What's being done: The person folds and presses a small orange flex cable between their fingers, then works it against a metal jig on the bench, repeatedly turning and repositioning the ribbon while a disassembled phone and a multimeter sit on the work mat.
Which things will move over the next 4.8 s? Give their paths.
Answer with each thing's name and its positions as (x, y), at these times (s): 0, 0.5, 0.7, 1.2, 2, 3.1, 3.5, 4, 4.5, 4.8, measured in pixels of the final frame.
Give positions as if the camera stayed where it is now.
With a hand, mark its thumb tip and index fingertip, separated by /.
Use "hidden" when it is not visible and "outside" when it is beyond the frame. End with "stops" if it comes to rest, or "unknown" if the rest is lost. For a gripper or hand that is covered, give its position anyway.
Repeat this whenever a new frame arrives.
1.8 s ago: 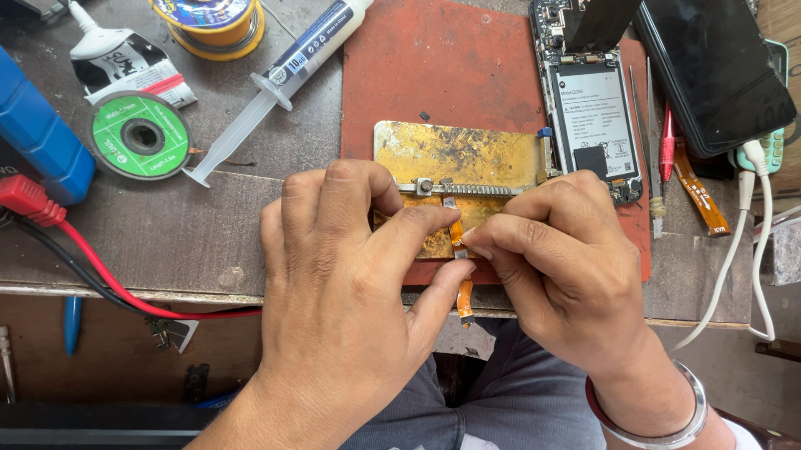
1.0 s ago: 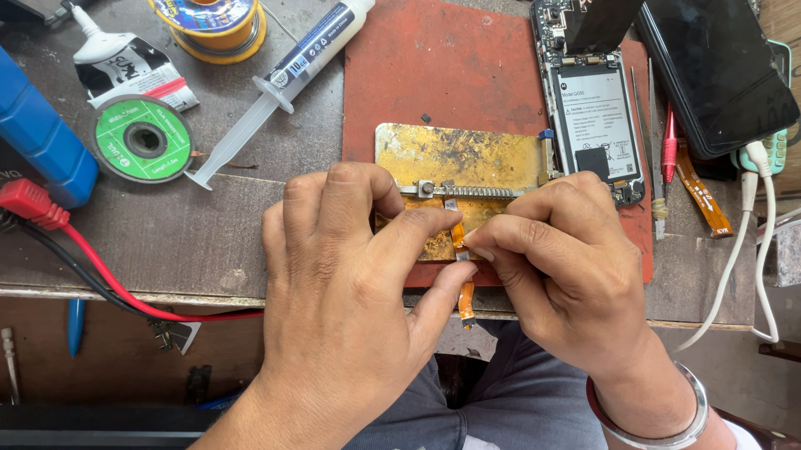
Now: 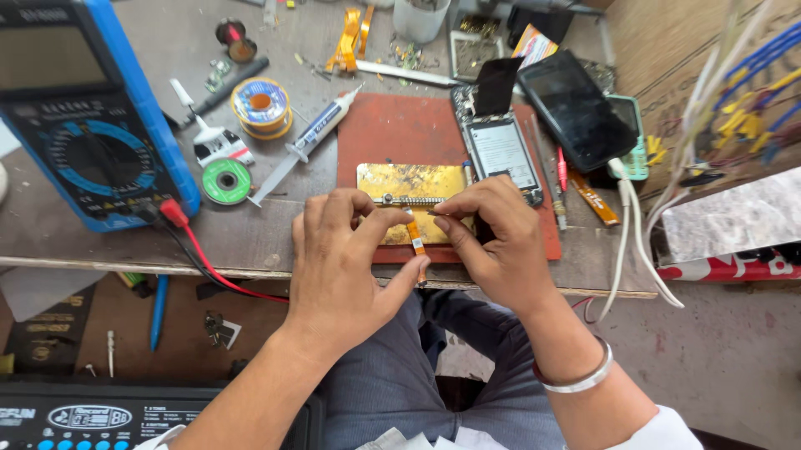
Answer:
orange flex cable: (417, 241) (412, 227) (415, 231) (418, 229) (422, 211) (433, 222) (429, 228) stops
left hand: (420, 267)/(404, 219) (418, 263)/(416, 248) (415, 268)/(410, 262) (411, 255)/(408, 247) (404, 246)/(389, 243) (415, 256)/(405, 227) (417, 251)/(412, 234) (413, 255)/(416, 246) (412, 251)/(410, 234) (413, 247)/(411, 233)
right hand: (443, 219)/(447, 210) (449, 209)/(453, 200) (450, 209)/(456, 201) (453, 209)/(457, 202) (459, 231)/(443, 218) (440, 229)/(437, 224) (435, 237)/(431, 230) (436, 241)/(433, 238) (433, 242)/(432, 236) (433, 240)/(429, 233)

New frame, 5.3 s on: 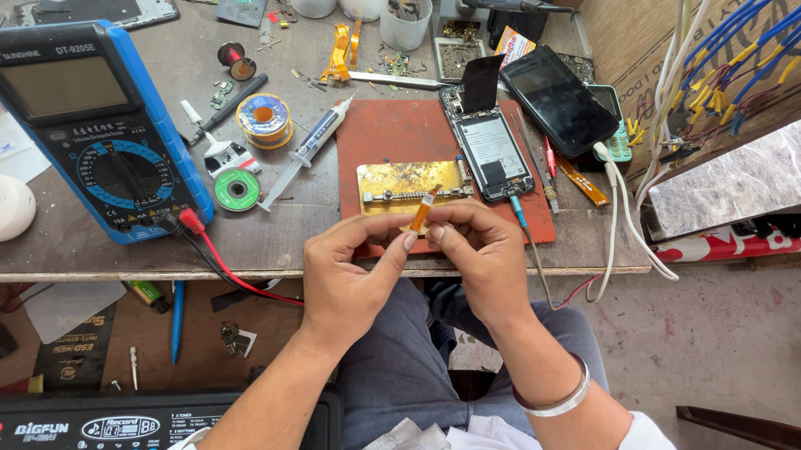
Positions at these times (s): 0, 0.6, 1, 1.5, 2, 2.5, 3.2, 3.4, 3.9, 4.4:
tiny dark connector piece: hidden hidden hidden hidden (420, 222) (416, 222) (417, 225) (417, 225) (446, 215) hidden
left hand: (407, 235)/(408, 213) (407, 231)/(410, 211) (407, 231)/(410, 217) (407, 234)/(410, 220) (405, 238)/(409, 223) (402, 238)/(407, 225) (398, 240)/(404, 230) (400, 242)/(405, 230) (403, 238)/(406, 224) (409, 242)/(409, 234)
right hand: (438, 228)/(431, 216) (434, 229)/(434, 215) (435, 233)/(438, 218) (428, 229)/(437, 219) (423, 232)/(431, 224) (419, 235)/(427, 228) (419, 238)/(427, 232) (420, 238)/(426, 231) (442, 229)/(456, 209) (446, 227)/(435, 226)

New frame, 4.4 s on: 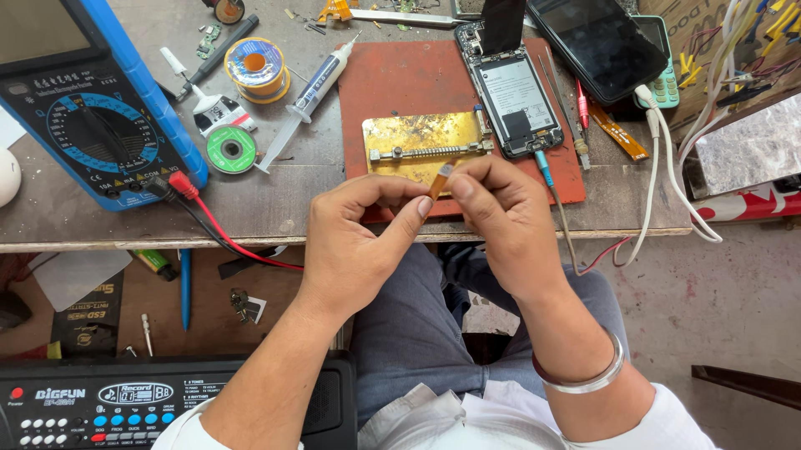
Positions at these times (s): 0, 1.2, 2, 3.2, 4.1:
orange flex cable: (438, 185) (432, 199) (424, 187) (414, 179) (412, 180)
left hand: (422, 202)/(423, 193) (432, 212)/(429, 193) (420, 203)/(417, 188) (419, 202)/(391, 160) (408, 196)/(355, 176)
right hand: (463, 185)/(451, 184) (471, 199)/(454, 194) (457, 201)/(455, 184) (445, 206)/(452, 191) (437, 197)/(448, 188)

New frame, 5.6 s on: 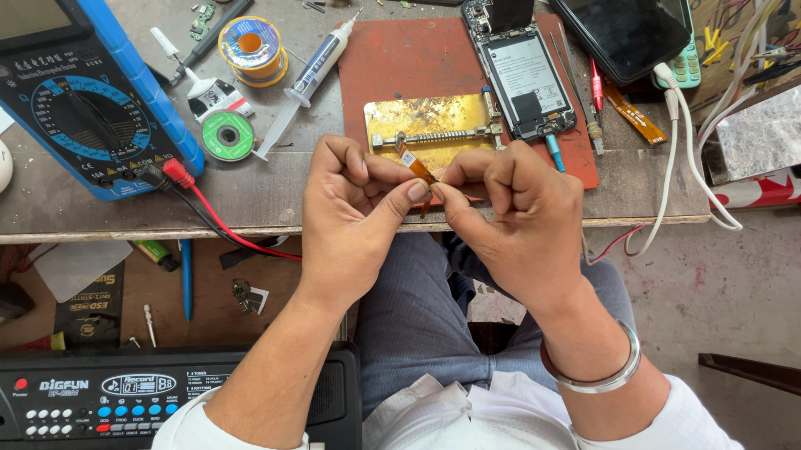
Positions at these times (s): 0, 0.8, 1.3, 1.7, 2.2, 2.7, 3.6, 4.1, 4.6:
right hand: (445, 189)/(502, 206) (451, 191)/(467, 172) (453, 191)/(448, 169) (450, 190)/(449, 171) (453, 196)/(451, 178) (446, 202)/(445, 186) (453, 199)/(449, 179) stops

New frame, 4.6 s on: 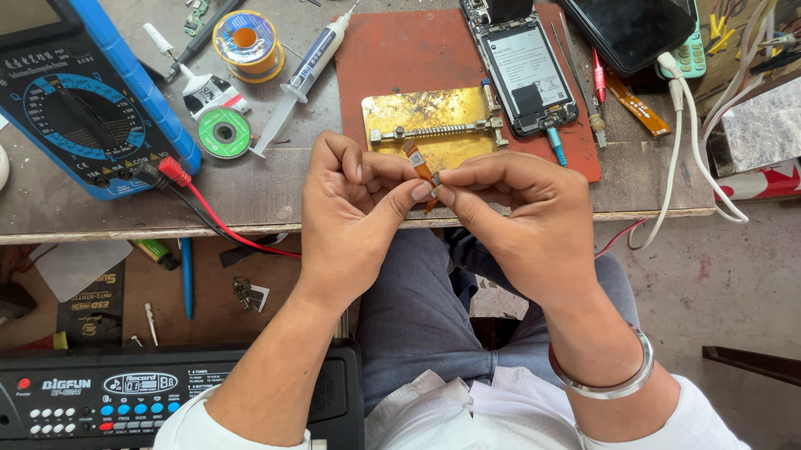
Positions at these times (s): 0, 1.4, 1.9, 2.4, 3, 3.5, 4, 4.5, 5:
tiny dark connector piece: (436, 180) (447, 173) (455, 176) hidden hidden hidden hidden hidden hidden
left hand: (418, 184)/(360, 174) (422, 188)/(425, 156) (427, 186)/(391, 131) (427, 186)/(388, 126) (424, 187)/(378, 125) stops
right hand: (450, 194)/(450, 177) (457, 187)/(459, 168) (463, 182)/(469, 172) (456, 186)/(455, 173) (455, 182)/(455, 173) (454, 183)/(454, 175) (454, 184)/(453, 176) (452, 184)/(455, 178) (449, 186)/(448, 179)

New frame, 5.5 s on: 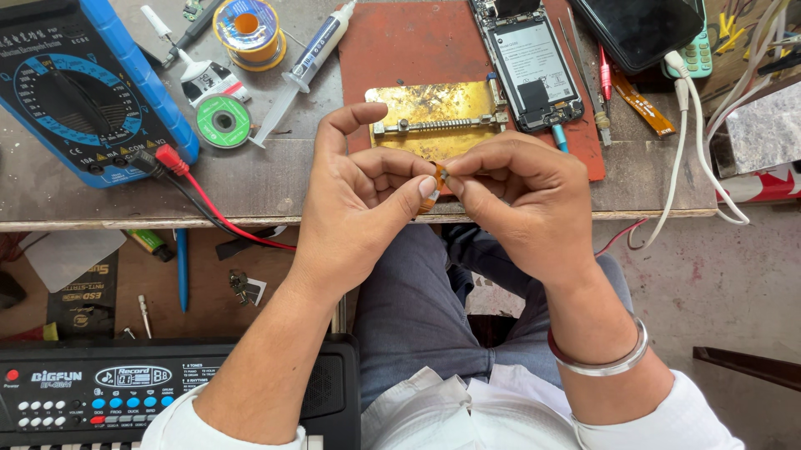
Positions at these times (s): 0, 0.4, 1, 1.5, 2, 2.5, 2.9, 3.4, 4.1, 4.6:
orange flex cable: (437, 179) (439, 176) (439, 172) (437, 170) (438, 169) (436, 167) (416, 154) (414, 156) stops
left hand: (427, 184)/(384, 115) (426, 183)/(383, 114) (424, 184)/(382, 118) (423, 181)/(380, 117) (422, 179)/(380, 118) (420, 180)/(380, 118) (412, 172)/(367, 123) (408, 169)/(372, 123) (413, 171)/(368, 128) (413, 171)/(366, 132)
right hand: (463, 182)/(457, 168) (464, 182)/(456, 170) (459, 186)/(460, 170) (459, 182)/(459, 165) (461, 179)/(460, 164) (469, 172)/(468, 155) (456, 181)/(463, 166) (441, 175)/(453, 164) (444, 182)/(448, 169) (439, 182)/(445, 170)

